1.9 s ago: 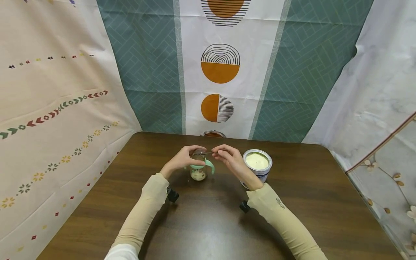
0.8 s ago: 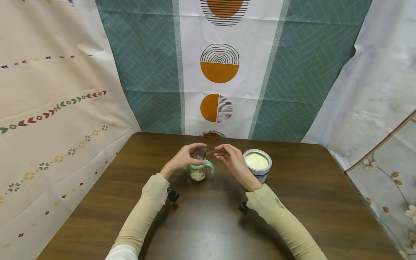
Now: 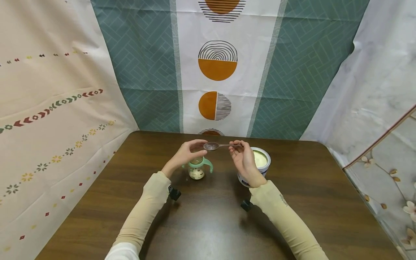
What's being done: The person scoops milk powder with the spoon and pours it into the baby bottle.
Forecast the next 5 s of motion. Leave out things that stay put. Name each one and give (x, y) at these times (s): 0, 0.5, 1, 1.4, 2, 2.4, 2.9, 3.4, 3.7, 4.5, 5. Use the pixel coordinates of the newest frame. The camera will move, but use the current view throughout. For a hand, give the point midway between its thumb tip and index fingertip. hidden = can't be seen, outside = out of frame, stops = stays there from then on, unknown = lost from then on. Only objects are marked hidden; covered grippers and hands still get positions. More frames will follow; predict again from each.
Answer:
metal spoon: (220, 146) (227, 142) (231, 140) (234, 139) (246, 139) (251, 142) (253, 143) (256, 143) (258, 143) (265, 148) (262, 150)
left hand: (204, 148) (206, 148) (208, 147) (209, 147) (214, 147) (217, 148) (218, 148) (223, 149) (228, 152) (238, 157) (245, 158)
right hand: (237, 141) (244, 140) (248, 138) (251, 137) (263, 137) (267, 138) (269, 139) (272, 140) (275, 140) (280, 139) (264, 147)

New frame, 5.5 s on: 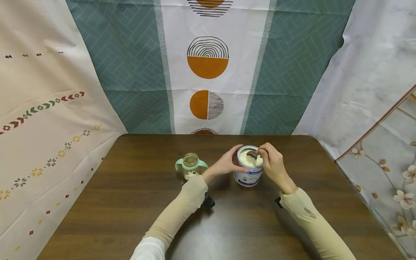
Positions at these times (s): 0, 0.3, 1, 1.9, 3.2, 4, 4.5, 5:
metal spoon: (256, 153) (254, 155) (262, 150) (262, 149) (261, 148) (258, 147) (253, 145) (247, 145)
left hand: (244, 157) (246, 156) (249, 157) (249, 156) (240, 154) (235, 156) (232, 155) (230, 156)
right hand: (258, 151) (258, 148) (277, 144) (276, 143) (279, 142) (275, 141) (269, 139) (263, 137)

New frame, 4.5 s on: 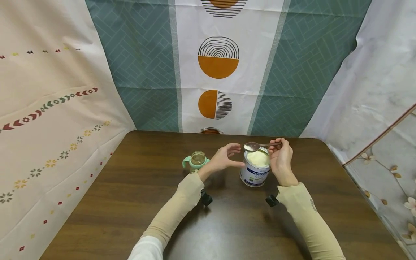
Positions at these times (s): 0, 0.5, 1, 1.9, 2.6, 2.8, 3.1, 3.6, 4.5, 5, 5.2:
metal spoon: (261, 145) (256, 145) (248, 144) (240, 144) (233, 145) (230, 145) (227, 146) (224, 147) (215, 148) (209, 150) (207, 150)
left hand: (240, 155) (238, 155) (233, 154) (225, 150) (218, 149) (216, 148) (213, 148) (210, 148) (207, 150) (206, 153) (206, 153)
right hand: (278, 139) (272, 138) (264, 136) (256, 136) (248, 138) (245, 138) (242, 138) (238, 139) (229, 140) (218, 143) (215, 145)

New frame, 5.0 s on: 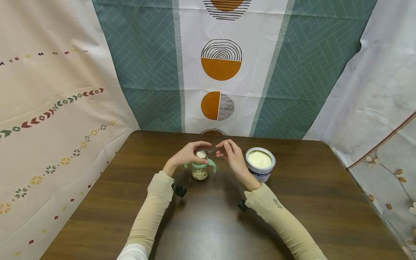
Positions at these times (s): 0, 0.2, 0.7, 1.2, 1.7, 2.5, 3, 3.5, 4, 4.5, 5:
metal spoon: (211, 151) (209, 151) (209, 152) (210, 152) (212, 151) (220, 147) (226, 144) (231, 143) (237, 140) (244, 140) (248, 142)
left hand: (208, 154) (208, 154) (207, 155) (205, 155) (208, 154) (212, 150) (215, 148) (219, 149) (222, 148) (230, 150) (232, 153)
right hand: (220, 144) (217, 146) (215, 150) (217, 150) (221, 148) (235, 142) (242, 141) (248, 139) (255, 137) (261, 136) (264, 137)

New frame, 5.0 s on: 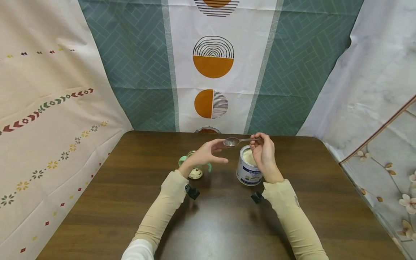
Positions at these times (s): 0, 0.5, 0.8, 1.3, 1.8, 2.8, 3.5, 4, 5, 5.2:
metal spoon: (240, 140) (246, 141) (249, 143) (254, 144) (262, 146) (255, 150) (255, 152) (260, 151) (265, 151) (265, 150)
left hand: (226, 151) (229, 154) (231, 154) (234, 156) (237, 156) (246, 157) stops
right hand: (257, 135) (262, 134) (266, 135) (271, 135) (276, 136) (261, 144) (267, 143) (274, 144) (279, 145) (279, 145)

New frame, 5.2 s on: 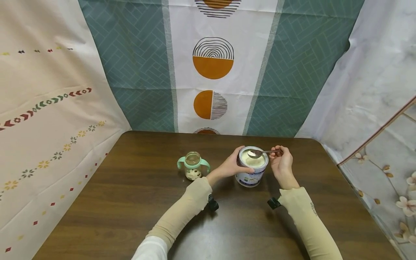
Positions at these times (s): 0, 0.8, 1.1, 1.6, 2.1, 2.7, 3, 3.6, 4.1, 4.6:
metal spoon: (264, 152) (260, 149) (260, 149) (259, 148) (254, 147) (249, 146) (247, 146) (240, 149) (236, 148) (231, 148)
left hand: (247, 158) (245, 157) (242, 157) (239, 155) (238, 155) (232, 153) (229, 153) (224, 153) (221, 151) (216, 150)
right hand: (278, 147) (275, 143) (275, 142) (273, 140) (269, 139) (264, 138) (261, 137) (253, 140) (249, 139) (245, 140)

